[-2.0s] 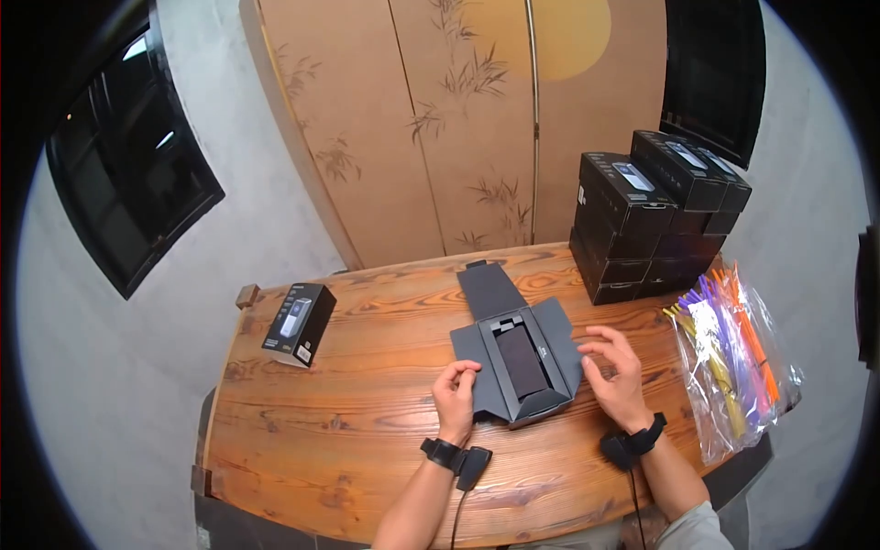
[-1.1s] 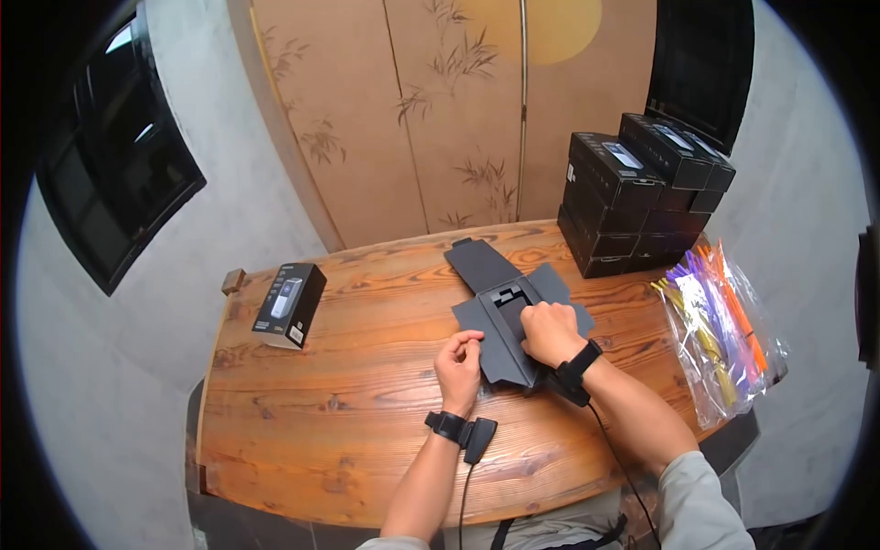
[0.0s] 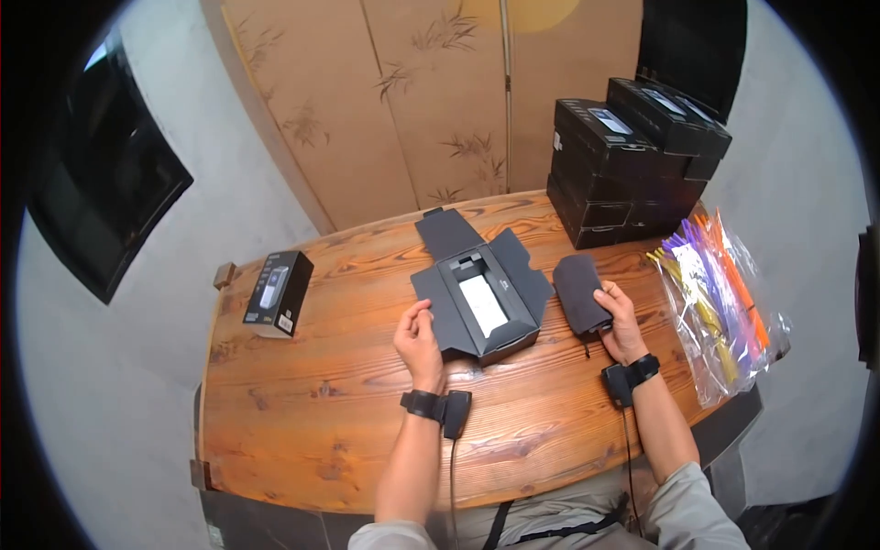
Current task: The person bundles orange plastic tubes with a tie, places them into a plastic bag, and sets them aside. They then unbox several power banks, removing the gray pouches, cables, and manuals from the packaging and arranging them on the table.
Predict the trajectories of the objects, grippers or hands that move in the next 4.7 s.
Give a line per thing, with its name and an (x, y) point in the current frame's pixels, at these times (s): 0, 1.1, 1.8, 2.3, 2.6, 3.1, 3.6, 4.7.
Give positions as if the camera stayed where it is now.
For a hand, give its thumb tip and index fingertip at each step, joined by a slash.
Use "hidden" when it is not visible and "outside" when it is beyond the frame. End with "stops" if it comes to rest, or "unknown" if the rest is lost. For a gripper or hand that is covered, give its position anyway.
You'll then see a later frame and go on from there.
open black cardboard box with flaps: (484, 305) (459, 283) stops
gray fabric pouch: (580, 293) (554, 311) (558, 320) (565, 328) (568, 344) (573, 349) (569, 351) (548, 343)
left hand: (426, 310)/(428, 302) (554, 357)/(561, 346) (542, 345)/(535, 318) (539, 338)/(537, 317) (533, 333)/(545, 331) (555, 362)/(558, 337) (554, 364)/(558, 355) (541, 344)/(547, 339)
right hand: (598, 291)/(599, 288) (579, 310)/(572, 291) (578, 313)/(569, 297) (585, 311)/(569, 303) (584, 308)/(571, 302) (585, 303)/(571, 302) (583, 306)/(570, 307) (587, 330)/(582, 310)

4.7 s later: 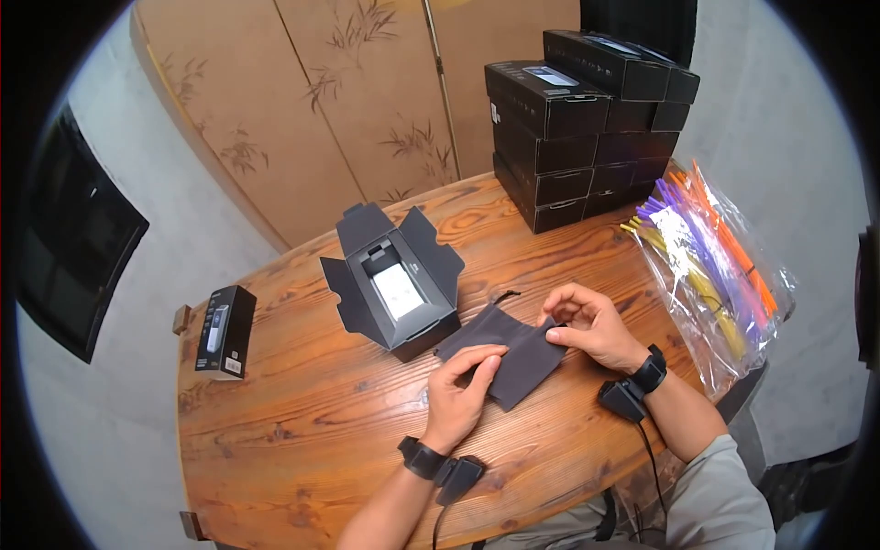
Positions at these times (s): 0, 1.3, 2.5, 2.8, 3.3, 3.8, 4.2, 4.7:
gray fabric pouch: (510, 353) (520, 347) (527, 346) (518, 351) (541, 355) (508, 363) (521, 360) (507, 342)
left hand: (496, 360)/(503, 352) (510, 377)/(501, 348) (497, 368)/(497, 345) (492, 365)/(483, 333) (498, 369)/(499, 352) (465, 355)/(470, 346) (474, 354)/(479, 352) (452, 353)/(445, 341)
right hand: (552, 336)/(543, 311) (554, 336)/(550, 325) (572, 318)/(565, 307) (559, 324)/(548, 315) (577, 306)/(557, 319) (546, 333)/(537, 330) (552, 320)/(538, 322) (546, 362)/(530, 345)

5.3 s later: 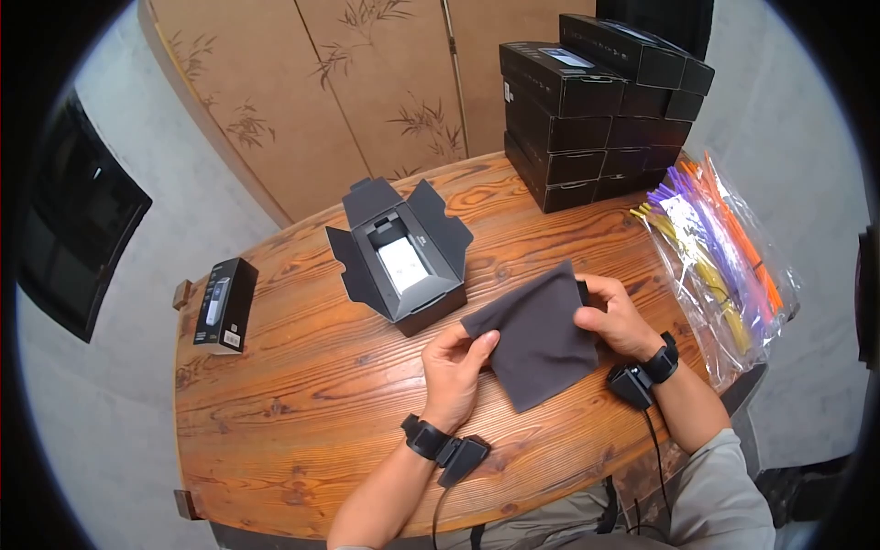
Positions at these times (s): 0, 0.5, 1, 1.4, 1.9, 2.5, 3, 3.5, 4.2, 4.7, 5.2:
gray fabric pouch: (536, 337) (532, 359) (524, 372) (535, 353) (518, 348) (526, 363) (535, 347) (499, 319) (525, 318) (534, 342) (548, 380)
left hand: (492, 336)/(492, 318) (505, 338)/(508, 334) (496, 333)/(500, 331) (507, 343)/(510, 337) (485, 337)/(492, 330) (496, 342)/(499, 334) (499, 340)/(502, 326) (454, 323)/(460, 305) (493, 335)/(487, 315) (501, 343)/(501, 330) (531, 363)/(528, 347)
right hand: (568, 312)/(548, 287) (552, 316)/(546, 314) (554, 330)/(544, 321) (564, 318)/(554, 305) (549, 339)/(535, 317) (549, 345)/(550, 342) (556, 327)/(543, 306) (557, 361)/(535, 338) (569, 304)/(559, 288) (562, 324)/(549, 313) (552, 349)/(560, 331)

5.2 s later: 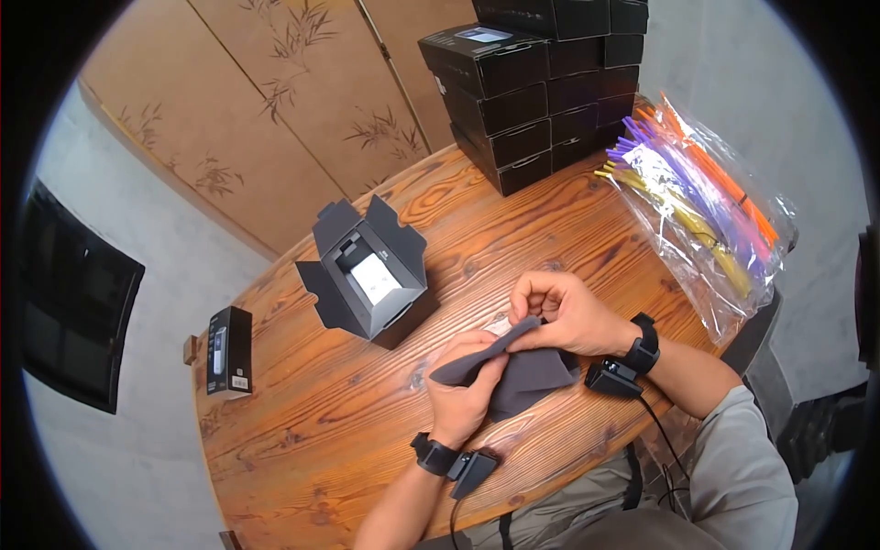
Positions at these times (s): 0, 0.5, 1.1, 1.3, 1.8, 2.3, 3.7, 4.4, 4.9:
gray fabric pouch: (520, 371) (515, 376) (490, 340) (492, 312) (499, 329) (500, 307) (505, 309) (493, 296) (493, 296)
black cable with white manual packet: (498, 327) hidden hidden hidden hidden (518, 369) (459, 346) (458, 342) (456, 326)
left hand: (502, 357)/(496, 341) (481, 347)/(478, 339) (478, 342)/(469, 325) (482, 344)/(475, 324) (478, 348)/(477, 329) (502, 353)/(491, 327) (434, 347)/(444, 298) (470, 336)/(443, 303) (473, 335)/(462, 311)
right hand: (515, 341)/(521, 321) (519, 349)/(527, 343) (513, 307)/(503, 300) (528, 289)/(520, 293) (527, 302)/(514, 295) (531, 268)/(516, 274) (528, 297)/(514, 262) (506, 361)/(489, 326) (509, 328)/(500, 311)

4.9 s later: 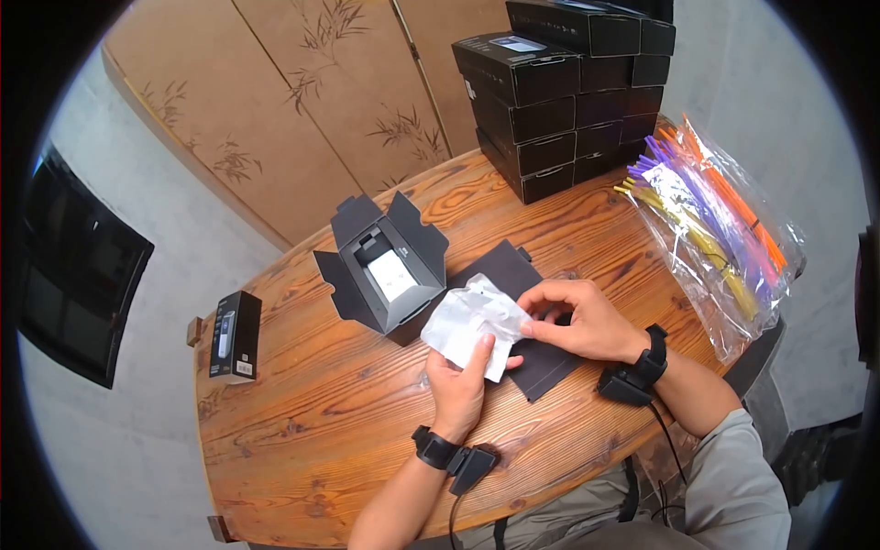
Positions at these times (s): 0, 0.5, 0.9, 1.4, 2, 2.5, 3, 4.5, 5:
gray fabric pouch: (520, 300) (520, 300) (520, 300) (524, 317) (517, 319) (510, 326) (505, 305) (538, 296) (540, 303)
black cable with white manual packet: (476, 326) (486, 330) (515, 278) (578, 247) (578, 243) (577, 244) (581, 244) (613, 218) (622, 219)
left hand: (490, 336)/(480, 312) (495, 341)/(489, 300) (484, 337)/(486, 304) (514, 350)/(525, 331) (501, 347)/(507, 325) (497, 349)/(498, 322) (493, 346)/(496, 327) (531, 383)/(541, 367) (501, 354)/(511, 343)
right hand: (527, 331)/(519, 314) (521, 355)/(513, 330) (538, 288)/(530, 262) (595, 245)/(595, 233) (595, 247)/(597, 230) (567, 267)/(572, 241) (553, 365)/(528, 316) (621, 241)/(619, 224) (557, 300)/(549, 277)

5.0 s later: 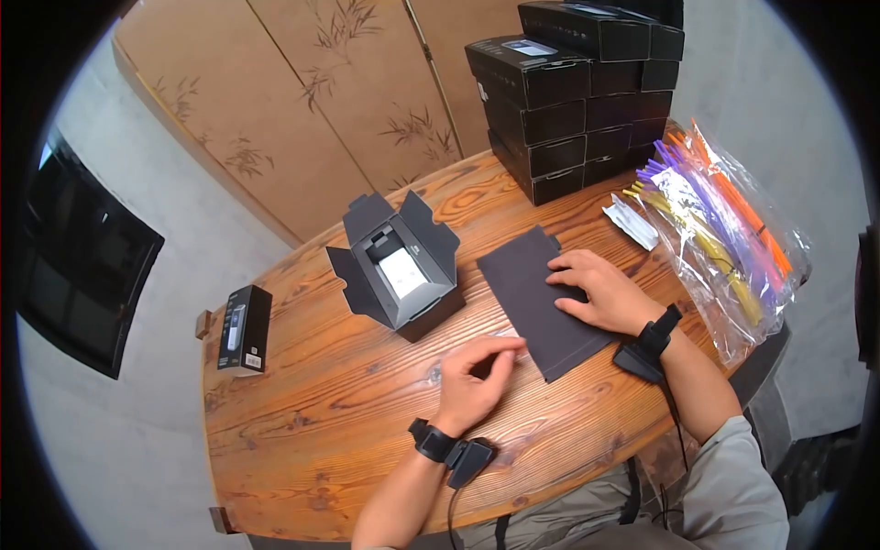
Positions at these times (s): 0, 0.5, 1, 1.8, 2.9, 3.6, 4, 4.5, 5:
open black cardboard box with flaps: (403, 275) (407, 274) (434, 316) (429, 325) (435, 373) (437, 385) (441, 383) (439, 382) (432, 385)
left hand: (509, 351)/(518, 341) (424, 328)/(396, 299) (455, 386)/(452, 382) (356, 313)/(362, 294) (318, 334)/(356, 355) (320, 331)/(362, 353) stops
right hand: (564, 300)/(557, 278) (566, 306)/(558, 282) (566, 304)/(557, 282) (564, 305)/(555, 284) outside outside outside (396, 507)/(361, 496) (447, 386)/(441, 373)

